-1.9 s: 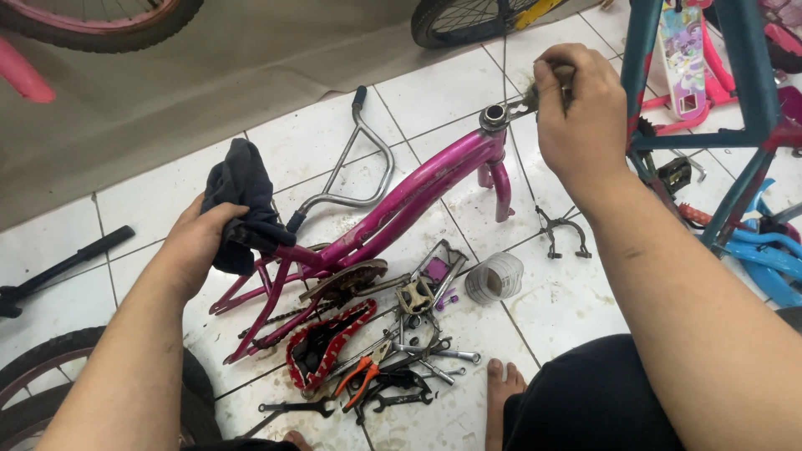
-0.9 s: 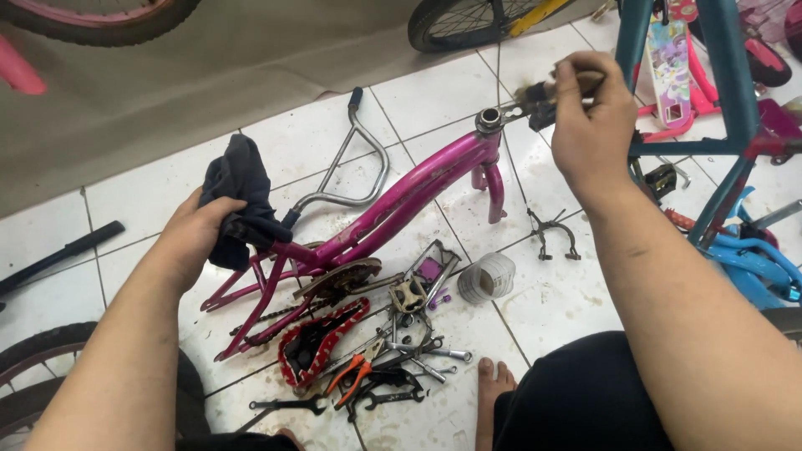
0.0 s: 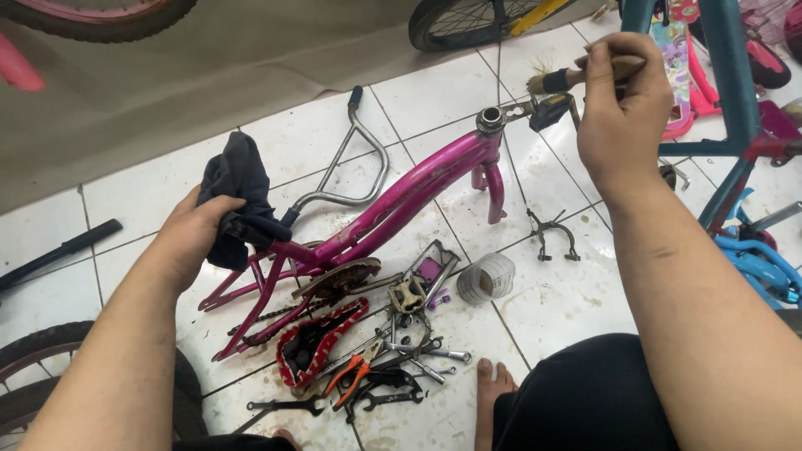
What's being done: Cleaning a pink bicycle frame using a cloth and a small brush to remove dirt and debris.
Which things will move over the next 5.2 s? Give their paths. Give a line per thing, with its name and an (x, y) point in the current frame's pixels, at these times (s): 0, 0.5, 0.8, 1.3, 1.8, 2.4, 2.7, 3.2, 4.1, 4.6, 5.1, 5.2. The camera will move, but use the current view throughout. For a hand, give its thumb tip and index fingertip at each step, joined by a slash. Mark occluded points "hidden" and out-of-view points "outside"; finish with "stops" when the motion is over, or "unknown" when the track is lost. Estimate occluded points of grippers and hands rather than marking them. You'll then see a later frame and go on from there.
small wooden-handled brush: (581, 75) (534, 101) (524, 104) (518, 104) (527, 102) (521, 100) (518, 95) (502, 109) (490, 112) (506, 109) (540, 95) (551, 89)
right hand: (597, 48)/(596, 47) (550, 69)/(553, 70) (530, 78)/(531, 79) (520, 85)/(522, 82) (534, 77)/(538, 76) (528, 78)/(532, 75) (521, 76)/(524, 71) (503, 94)/(504, 91) (485, 96)/(486, 94) (506, 89)/(504, 88) (552, 63)/(558, 60) (564, 55)/(569, 55)

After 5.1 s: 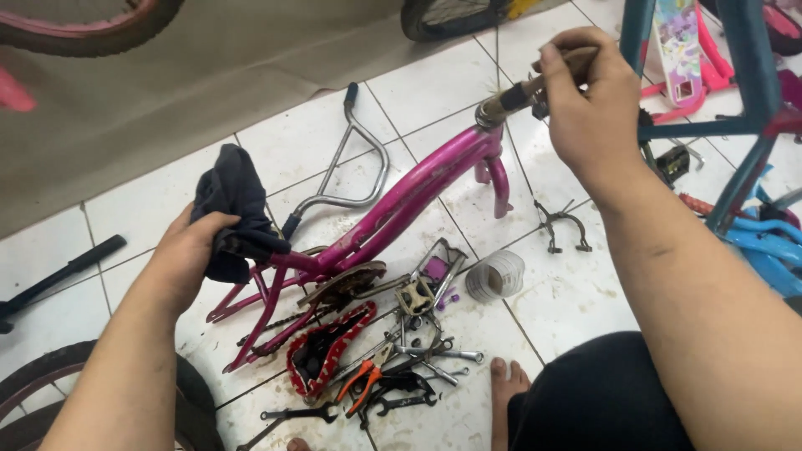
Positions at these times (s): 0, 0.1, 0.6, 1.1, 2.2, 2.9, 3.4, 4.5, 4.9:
small wooden-handled brush: (535, 85) (546, 78) (665, 6) (518, 90) (457, 130) (521, 184) (517, 243) (493, 265) (489, 266)
dark navy cloth: (234, 213) (232, 214) (228, 215) (231, 213) (230, 213) (211, 221) (207, 225) stops
left hand: (232, 215)/(236, 208) (228, 216)/(233, 210) (225, 218)/(230, 209) (228, 217)/(231, 211) (227, 212)/(233, 208) (223, 218)/(213, 214) (214, 221)/(206, 217) (212, 218)/(199, 218) (210, 214)/(201, 215)
right hand: (546, 51)/(552, 47) (559, 41)/(564, 40) (672, 12)/outside (534, 52)/(527, 41) (456, 104)/(457, 103) (514, 157)/(515, 162) (513, 216)/(518, 220) (490, 269)/(492, 272) (488, 272)/(482, 275)

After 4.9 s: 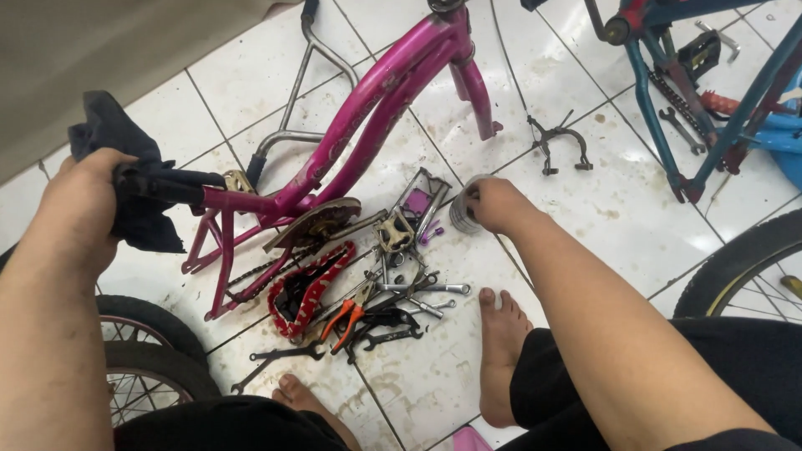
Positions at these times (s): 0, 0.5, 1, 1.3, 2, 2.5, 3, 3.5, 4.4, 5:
small wooden-handled brush: (474, 194) (479, 195) (494, 180) (504, 179) (497, 183) (490, 188) (491, 192) (493, 192) (499, 181) (496, 187)
right hand: (472, 201)/(466, 205) (475, 188)/(479, 188) (490, 162)/(500, 172) (497, 173)/(509, 163) (492, 164)/(497, 177) (489, 167)/(490, 177) (489, 169)/(490, 181) (489, 169)/(491, 180) (501, 152)/(500, 165) (494, 161)/(498, 173)

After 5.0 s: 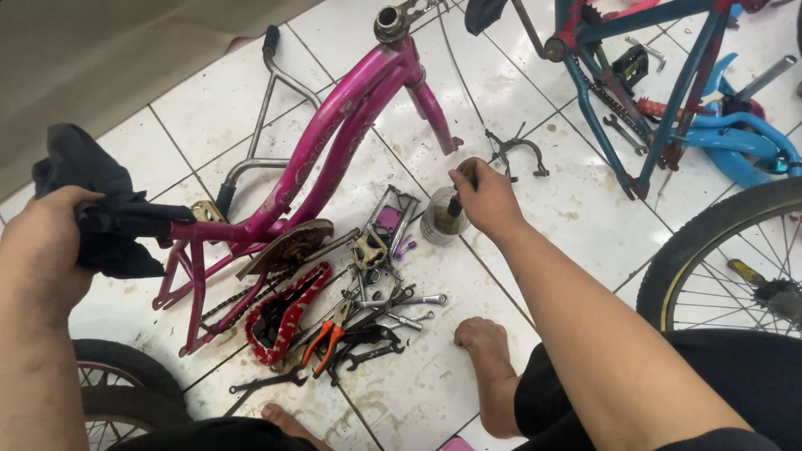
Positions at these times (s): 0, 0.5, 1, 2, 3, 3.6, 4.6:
small wooden-handled brush: (460, 195) (463, 185) (416, 90) outside (214, 193) (198, 183) (182, 166)
dark navy cloth: (96, 200) (100, 200) (91, 206) (110, 307) (41, 365) (29, 370) (10, 403)
left hand: (93, 189)/(90, 191) (98, 189)/(90, 191) (82, 174)/(75, 192) (132, 273)/(131, 286) (46, 334)/(45, 340) (37, 334)/(63, 351) (11, 377)/outside
right hand: (454, 171)/(460, 182) (468, 154)/(468, 162) (413, 39)/(417, 56) outside (185, 169)/(206, 183) (170, 146)/(188, 158) (173, 124)/(182, 137)

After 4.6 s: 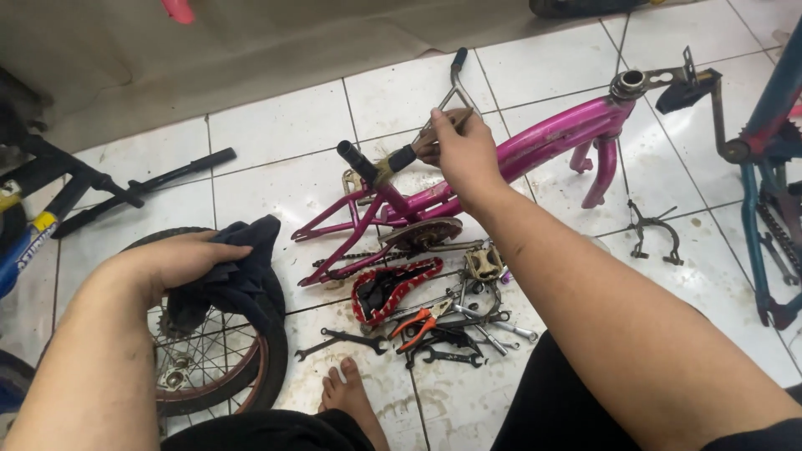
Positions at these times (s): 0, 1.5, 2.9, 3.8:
small wooden-handled brush: (422, 144) (409, 122) (359, 175) (414, 168)
dark navy cloth: (232, 269) (235, 271) (242, 262) (264, 241)
left hand: (250, 250)/(221, 239) (256, 251)/(227, 241) (260, 240)/(260, 252) (290, 229)/(271, 225)
right hand: (437, 111)/(433, 122) (435, 82)/(424, 97) (345, 185)/(347, 175) (403, 154)/(404, 152)

